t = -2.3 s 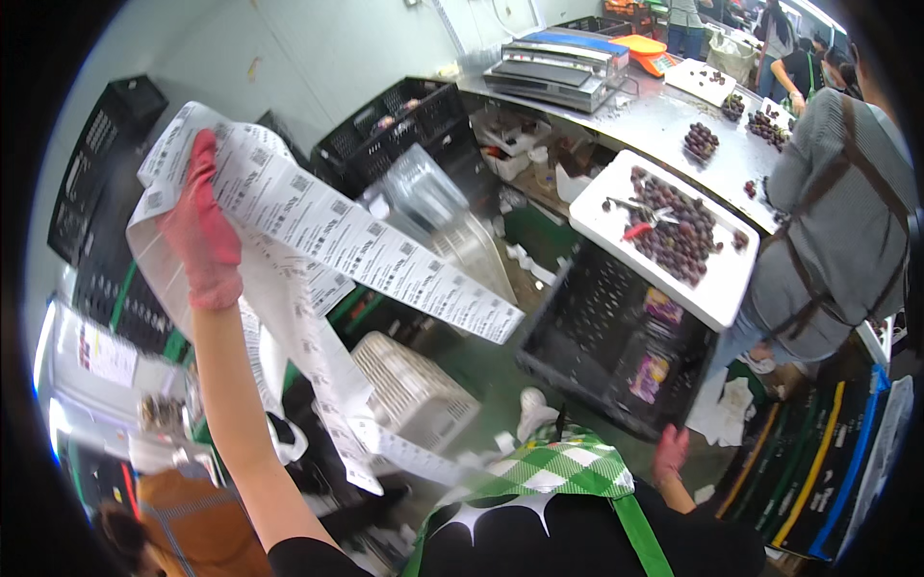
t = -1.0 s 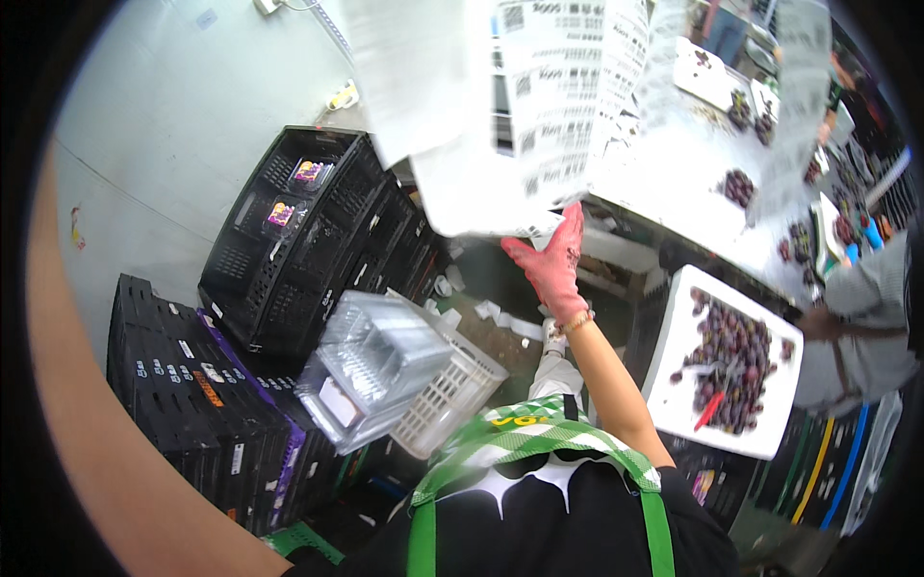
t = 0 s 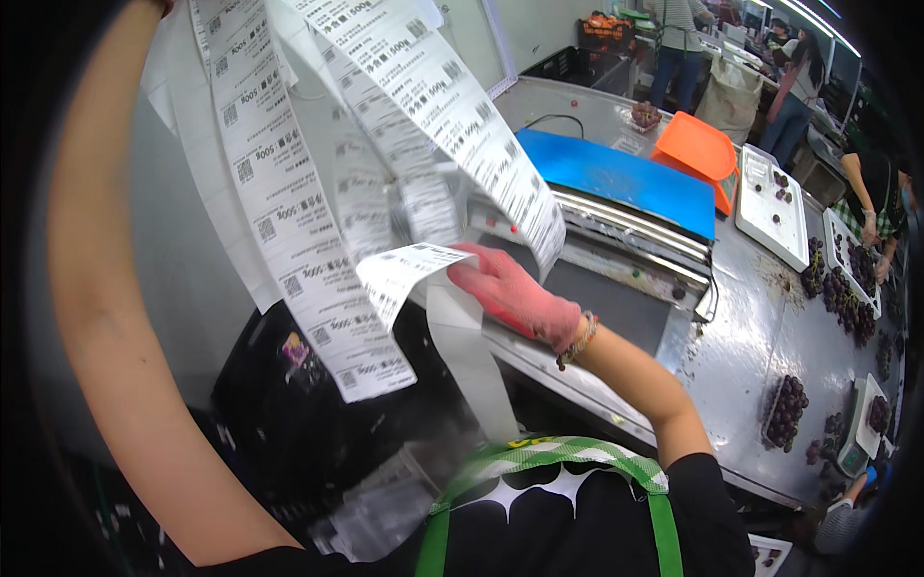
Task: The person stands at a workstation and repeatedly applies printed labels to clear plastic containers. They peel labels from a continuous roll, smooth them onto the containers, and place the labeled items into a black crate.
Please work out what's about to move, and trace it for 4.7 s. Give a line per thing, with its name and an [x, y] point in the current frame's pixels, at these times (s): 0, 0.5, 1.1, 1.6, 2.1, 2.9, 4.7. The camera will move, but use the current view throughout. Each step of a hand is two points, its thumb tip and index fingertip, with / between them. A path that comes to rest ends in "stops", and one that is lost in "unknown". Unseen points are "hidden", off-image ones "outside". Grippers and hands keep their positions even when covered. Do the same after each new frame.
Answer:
long white printed label strip: [390, 159] [431, 62] [493, 64] [499, 114] [507, 108] [439, 107] [514, 76]
short white printed label strip: hidden hidden hidden hidden hidden [377, 46] [218, 345]
right hand: [447, 259]/[437, 251] [423, 33]/[424, 42] [504, 84]/[516, 86] [482, 76]/[499, 61] [501, 63]/[499, 65] [404, 72]/[415, 56] outside

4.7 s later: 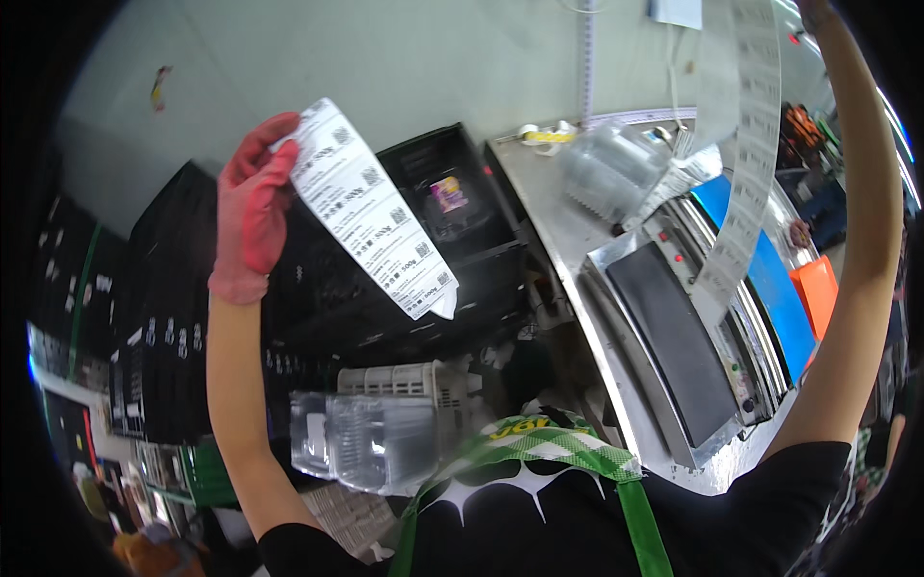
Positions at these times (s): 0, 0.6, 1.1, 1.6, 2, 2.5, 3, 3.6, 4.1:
long white printed label strip: [748, 151] [706, 119] [616, 166] stops
short white printed label strip: [368, 209] [341, 271] [369, 338] [422, 419] [428, 461] [450, 486] [419, 502] [415, 386] [461, 364]
clear plastic clamshell container: [368, 440] [368, 440] [368, 440] [368, 440] [368, 440] [364, 451] [361, 450] [409, 339] [441, 311]
left hand: [284, 160]/[291, 138] [286, 234]/[285, 219] [286, 306]/[292, 286] [441, 438]/[406, 421] [432, 474]/[426, 463] [440, 508]/[447, 505] [415, 505]/[413, 499] [395, 384]/[401, 397] [440, 372]/[431, 361]
right hand: [784, 51]/[777, 46] [698, 80]/[701, 79] [406, 361]/[382, 342] [435, 422]/[413, 404] [442, 464]/[441, 469] [397, 458]/[402, 451] [362, 456]/[372, 450] [388, 284]/[401, 301] [448, 264]/[451, 279]

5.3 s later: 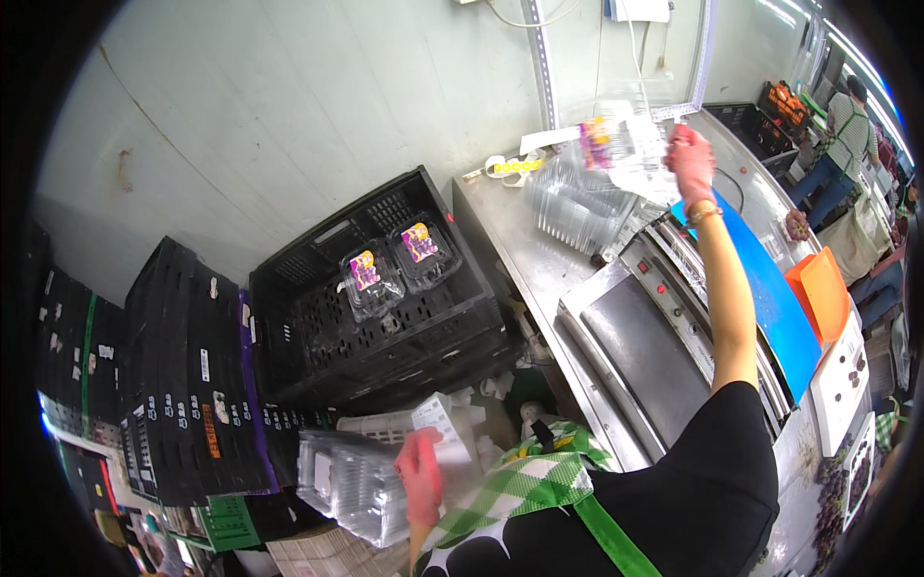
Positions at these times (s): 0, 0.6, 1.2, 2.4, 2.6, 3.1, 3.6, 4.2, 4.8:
short white printed label strip: [445, 433] [447, 430] [442, 445] [437, 507] [432, 536] [376, 541] [361, 453] [417, 447] [410, 501]
clear plastic clamshell container: [628, 144] [617, 154] [569, 210] [539, 239] [539, 239] [539, 239] [539, 239] hidden hidden
clear plastic clamshell container: [354, 483] [354, 483] [354, 483] [354, 483] [354, 484] [303, 478] [368, 386] [413, 308] [558, 216]
left hand: [425, 436]/[436, 435] [432, 432]/[439, 428] [433, 466]/[399, 441] [432, 507]/[432, 500] [428, 539]/[428, 533] [368, 542]/[369, 535] [350, 457]/[353, 463] [375, 429]/[405, 423] [387, 532]/[373, 516]
right hand: [679, 128]/[673, 138] [640, 145]/[641, 146] [553, 225]/[549, 219] [383, 466]/[366, 463] [398, 500]/[397, 492] [301, 462]/[294, 461] [313, 348]/[325, 361] [398, 265]/[394, 280] [533, 229]/[536, 227]

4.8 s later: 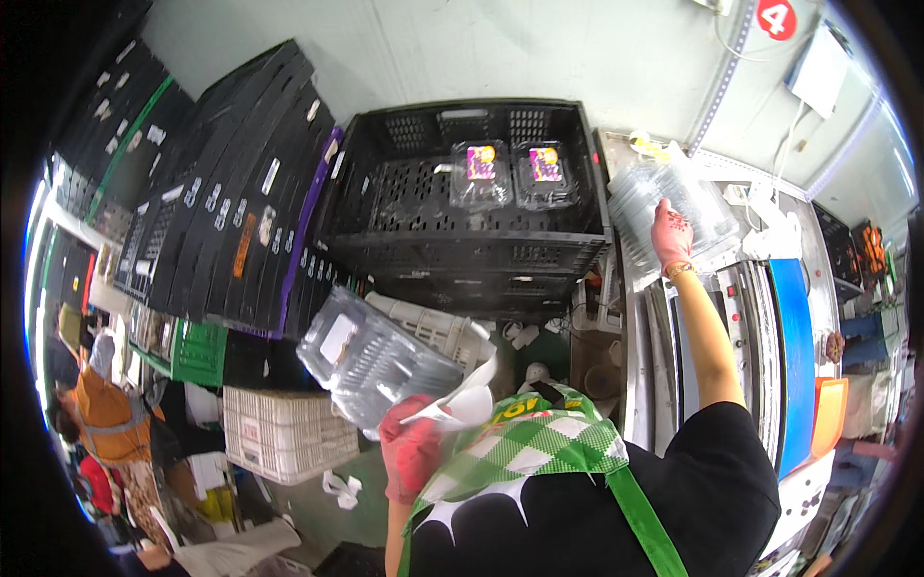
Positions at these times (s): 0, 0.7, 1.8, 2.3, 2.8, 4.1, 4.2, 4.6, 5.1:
short white printed label strip: [462, 401] [397, 455] [475, 342] [510, 331] [450, 362] [416, 455] [402, 442] [427, 340] [461, 327]
clear plastic clamshell container: [372, 361] [366, 362] [480, 283] [521, 273] [714, 118] [671, 212] stops
clear plastic clamshell container: hidden hidden [356, 364] [356, 364] [356, 364] [341, 373] [313, 370] [360, 313] [428, 288]
left hand: [421, 426]/[410, 403] [386, 460]/[384, 448] [453, 334]/[449, 354] [493, 318]/[482, 341] [447, 373]/[424, 337] [400, 457]/[404, 448] [388, 440]/[396, 438] [399, 345]/[402, 350] [438, 321]/[444, 326]
right hand: [665, 210]/[666, 210] [406, 390]/[410, 386] [511, 201]/[507, 217] [563, 212]/[556, 229] [748, 150]/[752, 154] [385, 370]/[388, 367] [361, 325]/[360, 323] [420, 198]/[432, 218] [495, 208]/[489, 223]

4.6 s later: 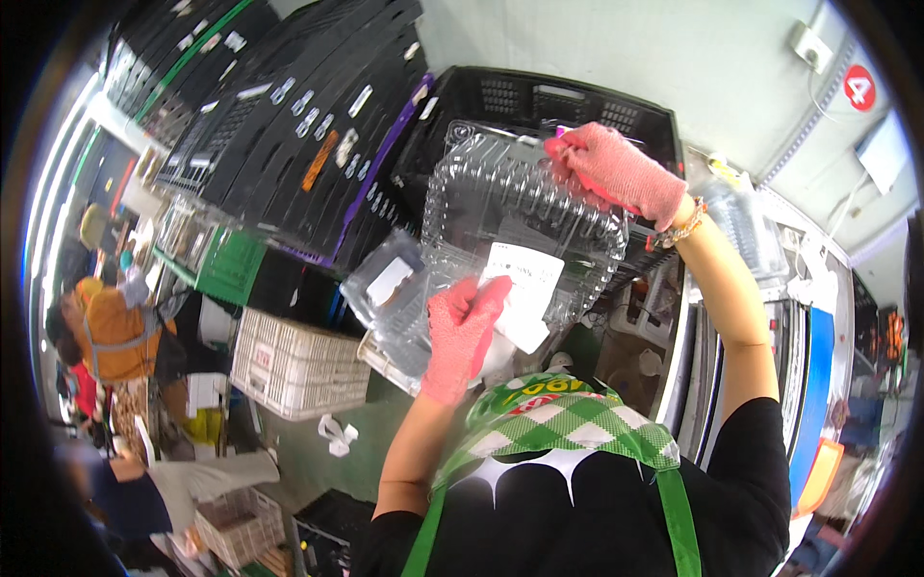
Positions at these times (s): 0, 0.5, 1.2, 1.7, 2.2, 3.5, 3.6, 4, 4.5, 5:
short white printed label strip: [520, 291] [549, 287] [539, 346] [496, 404] [457, 419] [551, 310] [529, 323] [539, 343] [467, 411] [463, 404]
clear plastic clamshell container: [523, 231] [599, 224] [752, 233] [710, 241] [710, 241] hidden hidden hidden hidden hidden
clear plastic clamshell container: [393, 300] [393, 300] [393, 300] [393, 300] [413, 311] [723, 126] [777, 136] [736, 232] stops
left hand: [490, 290]/[491, 296] [529, 276]/[532, 283] [503, 351]/[495, 318] [453, 403]/[465, 408] [433, 422]/[438, 405] [520, 303]/[529, 292] [511, 317]/[510, 287] [483, 364]/[480, 341] [442, 404]/[450, 397] [436, 397]/[443, 386]
right hand: [555, 149]/[555, 172] [623, 179]/[612, 191] [743, 224]/[745, 227] [475, 337]/[463, 325] [453, 342]/[458, 340] [807, 177]/[799, 173] [818, 184]/[817, 181] [733, 216]/[736, 218] [462, 356]/[456, 348] [436, 315]/[440, 312]

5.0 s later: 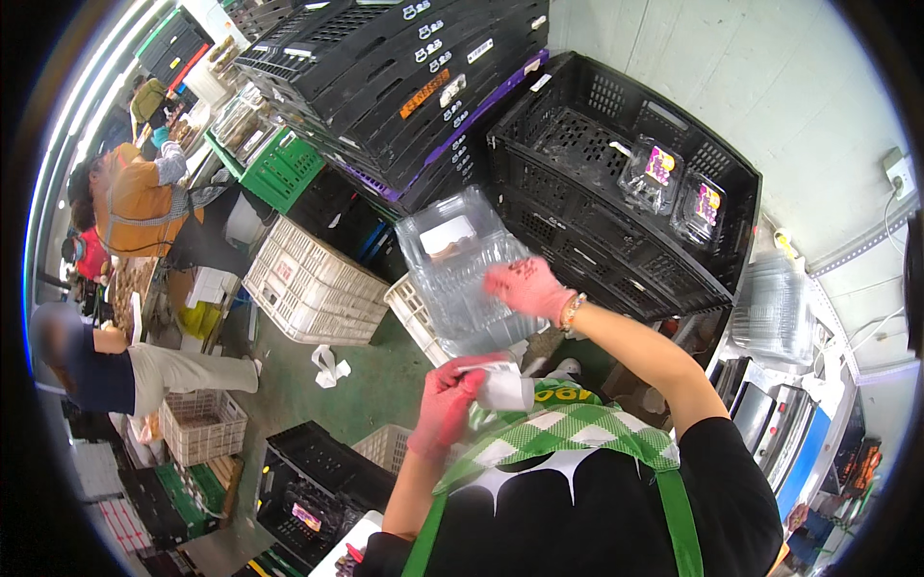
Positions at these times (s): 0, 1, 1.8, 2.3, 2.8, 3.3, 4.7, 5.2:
short white printed label strip: [500, 385] [612, 307] [584, 349] [505, 401] [482, 361] [604, 305] [559, 389] [459, 353]
clear plastic clamshell container: [466, 271] [664, 266] [783, 310] [781, 311] [781, 311] [781, 311] hidden hidden
clear plastic clamshell container: hidden [506, 268] [506, 268] [467, 274] [468, 244] [647, 250] [777, 315] [777, 315]
left hand: [476, 369]/[484, 361] [590, 290]/[587, 297] [519, 364]/[517, 334] [468, 390]/[473, 391] [466, 351]/[471, 345] [585, 289]/[561, 314] [518, 372]/[520, 368] [432, 361]/[442, 353]
right hand: [495, 286]/[498, 284] [726, 238]/[710, 251] [781, 295]/[783, 290] [496, 333]/[494, 329] [515, 251]/[518, 248] [685, 189]/[669, 205] [697, 271]/[705, 254] [494, 310]/[500, 310]

